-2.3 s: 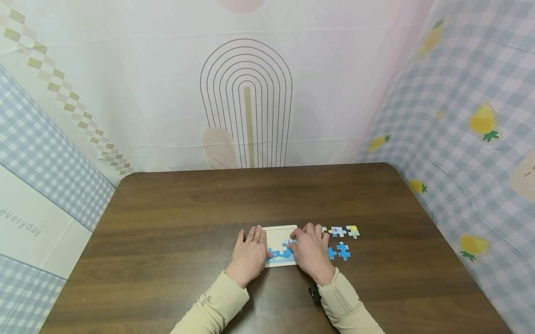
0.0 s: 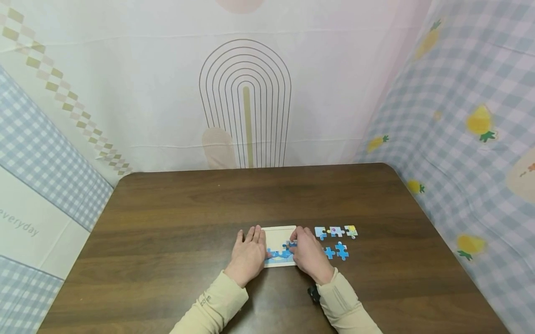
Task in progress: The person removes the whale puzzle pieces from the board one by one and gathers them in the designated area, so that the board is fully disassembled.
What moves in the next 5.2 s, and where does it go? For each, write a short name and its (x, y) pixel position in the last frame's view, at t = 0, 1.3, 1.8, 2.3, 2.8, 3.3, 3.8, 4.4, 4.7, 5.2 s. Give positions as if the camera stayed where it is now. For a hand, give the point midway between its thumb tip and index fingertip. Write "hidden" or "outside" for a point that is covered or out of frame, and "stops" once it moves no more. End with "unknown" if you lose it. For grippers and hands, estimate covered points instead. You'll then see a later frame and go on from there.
pale blue puzzle side piece: (290, 244) (326, 238) (360, 245) (359, 249) stops
right hand: (293, 245) (332, 237) (364, 243) (364, 248) (363, 249) (364, 249) (363, 249) (361, 245) (333, 237) (282, 252)

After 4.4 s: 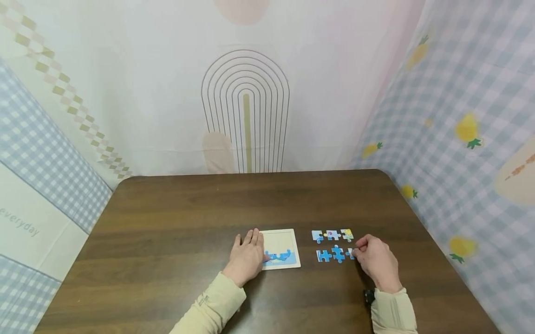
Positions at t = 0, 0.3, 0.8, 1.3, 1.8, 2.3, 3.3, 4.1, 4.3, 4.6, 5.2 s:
right hand: (357, 247) (330, 239) (280, 254) (275, 262) (273, 262) (272, 259) (269, 261) (266, 259) (268, 260) stops

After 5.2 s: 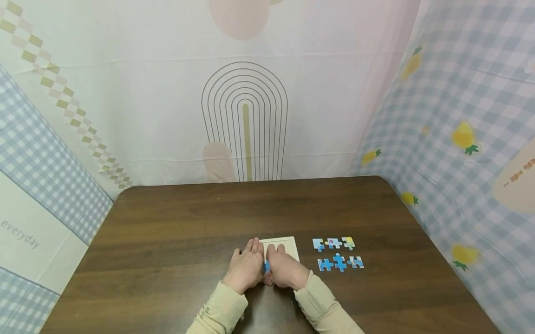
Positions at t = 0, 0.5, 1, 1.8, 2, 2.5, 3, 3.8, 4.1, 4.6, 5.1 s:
blue puzzle corner piece: (267, 267) (268, 267) (268, 265) (267, 264) (266, 264) (268, 267) (328, 272) (331, 285) stops
right hand: (272, 266) (271, 266) (270, 263) (271, 263) (270, 264) (269, 261) (328, 267) (331, 280) (332, 281) (330, 281) (319, 270)

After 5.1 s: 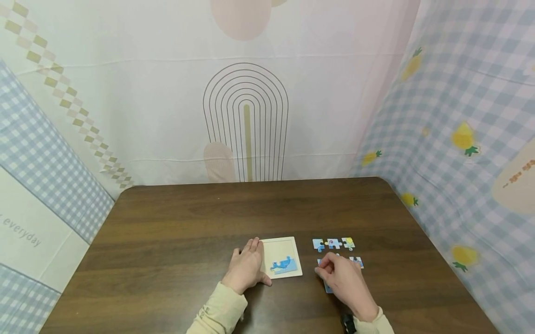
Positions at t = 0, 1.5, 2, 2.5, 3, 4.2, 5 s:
right hand: (319, 270) (282, 266) stops

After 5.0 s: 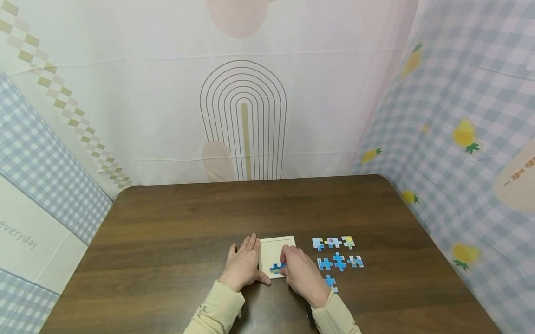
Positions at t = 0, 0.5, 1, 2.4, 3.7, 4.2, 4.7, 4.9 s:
blue whale belly puzzle piece: (278, 268) (276, 269) (302, 260) (346, 280) stops
right hand: (284, 267) (283, 267) (309, 262) (351, 276) (352, 276) (329, 268) (298, 259) (294, 260)

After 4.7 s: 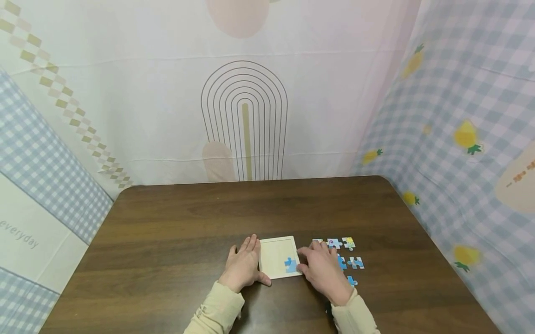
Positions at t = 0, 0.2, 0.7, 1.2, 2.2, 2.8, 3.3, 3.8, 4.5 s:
light blue puzzle corner piece: (291, 265) (291, 265) (291, 265) (292, 265) (292, 264) (289, 263) (343, 259) (372, 282) (367, 283)
right hand: (299, 260) (294, 261) (294, 264) (296, 266) (297, 266) (293, 263) (350, 260) (375, 279) (373, 280)

